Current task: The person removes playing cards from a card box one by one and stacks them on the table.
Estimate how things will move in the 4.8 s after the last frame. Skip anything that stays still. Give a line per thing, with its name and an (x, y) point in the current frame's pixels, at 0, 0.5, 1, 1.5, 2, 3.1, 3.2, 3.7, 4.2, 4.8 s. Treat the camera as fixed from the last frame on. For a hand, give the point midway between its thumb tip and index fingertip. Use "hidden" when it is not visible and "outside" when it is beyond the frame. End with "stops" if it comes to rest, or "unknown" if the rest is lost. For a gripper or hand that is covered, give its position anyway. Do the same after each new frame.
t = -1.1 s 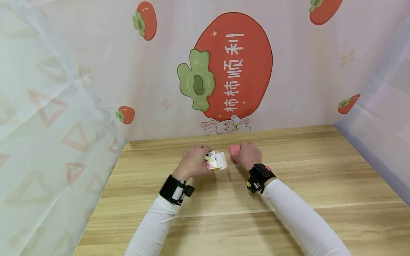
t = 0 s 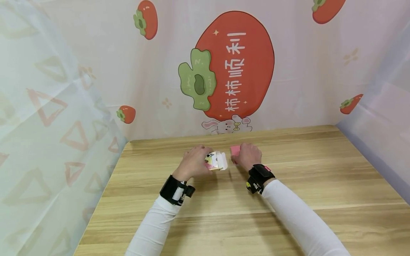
right hand: (234, 157) (236, 155) (230, 151) (223, 162) (222, 163) (229, 159) (230, 159) (235, 158) (228, 167) (226, 168)

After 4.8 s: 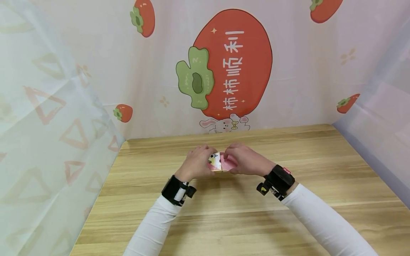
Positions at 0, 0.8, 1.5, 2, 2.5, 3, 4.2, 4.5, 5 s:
pink-backed playing card: (228, 163) (231, 158) (236, 145) (235, 148) stops
right hand: (224, 167) (232, 165) (236, 151) (234, 154) stops

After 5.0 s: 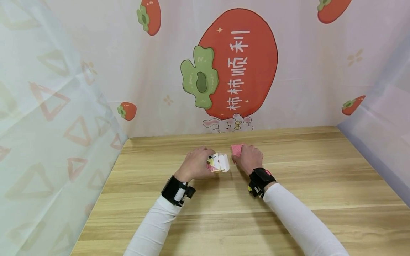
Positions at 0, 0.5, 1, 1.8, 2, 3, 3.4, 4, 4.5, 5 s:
playing card box: (215, 163) (216, 163) (218, 162) (223, 156) (225, 155) (224, 157) stops
left hand: (212, 165) (212, 166) (214, 165) (222, 157) (223, 156) (223, 157) stops
right hand: (236, 157) (236, 155) (236, 150) (229, 157) (227, 155) (231, 159) (240, 159) (238, 156) (231, 166) (236, 165)

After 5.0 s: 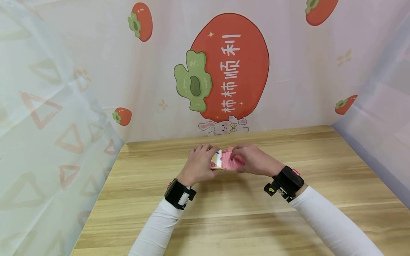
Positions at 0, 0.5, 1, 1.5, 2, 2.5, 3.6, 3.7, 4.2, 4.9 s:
pink-backed playing card: (231, 161) (237, 156) (239, 147) (238, 146) (235, 149) (233, 150) stops
right hand: (231, 167) (238, 163) (240, 153) (237, 154) (233, 156) stops

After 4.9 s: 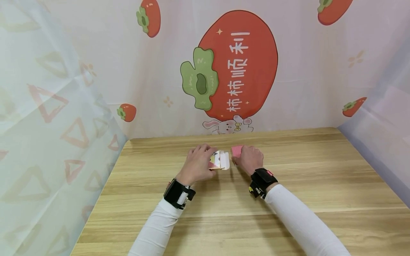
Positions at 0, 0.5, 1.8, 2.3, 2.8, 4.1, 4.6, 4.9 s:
playing card box: (217, 160) (216, 160) (217, 160) (221, 161) (225, 159) stops
left hand: (213, 162) (213, 162) (214, 162) (219, 162) (224, 160) stops
right hand: (236, 158) (235, 159) (234, 150) (228, 159) (230, 159) (238, 158) (244, 157) (237, 157)

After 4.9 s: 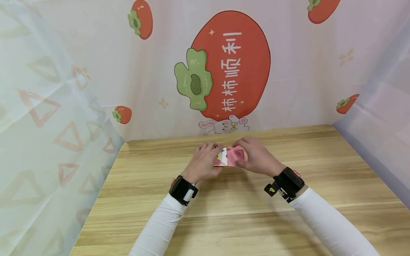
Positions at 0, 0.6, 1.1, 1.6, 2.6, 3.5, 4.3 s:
playing card box: (221, 157) (220, 159) (218, 159) (216, 159) (213, 159) stops
pink-backed playing card: (236, 157) (233, 160) (232, 159) (237, 153) (236, 148) (233, 150) (232, 150)
left hand: (221, 158) (219, 159) (217, 160) (213, 160) (210, 160) stops
right hand: (232, 157) (227, 164) (231, 165) (237, 160) (234, 155) (232, 158) (231, 158)

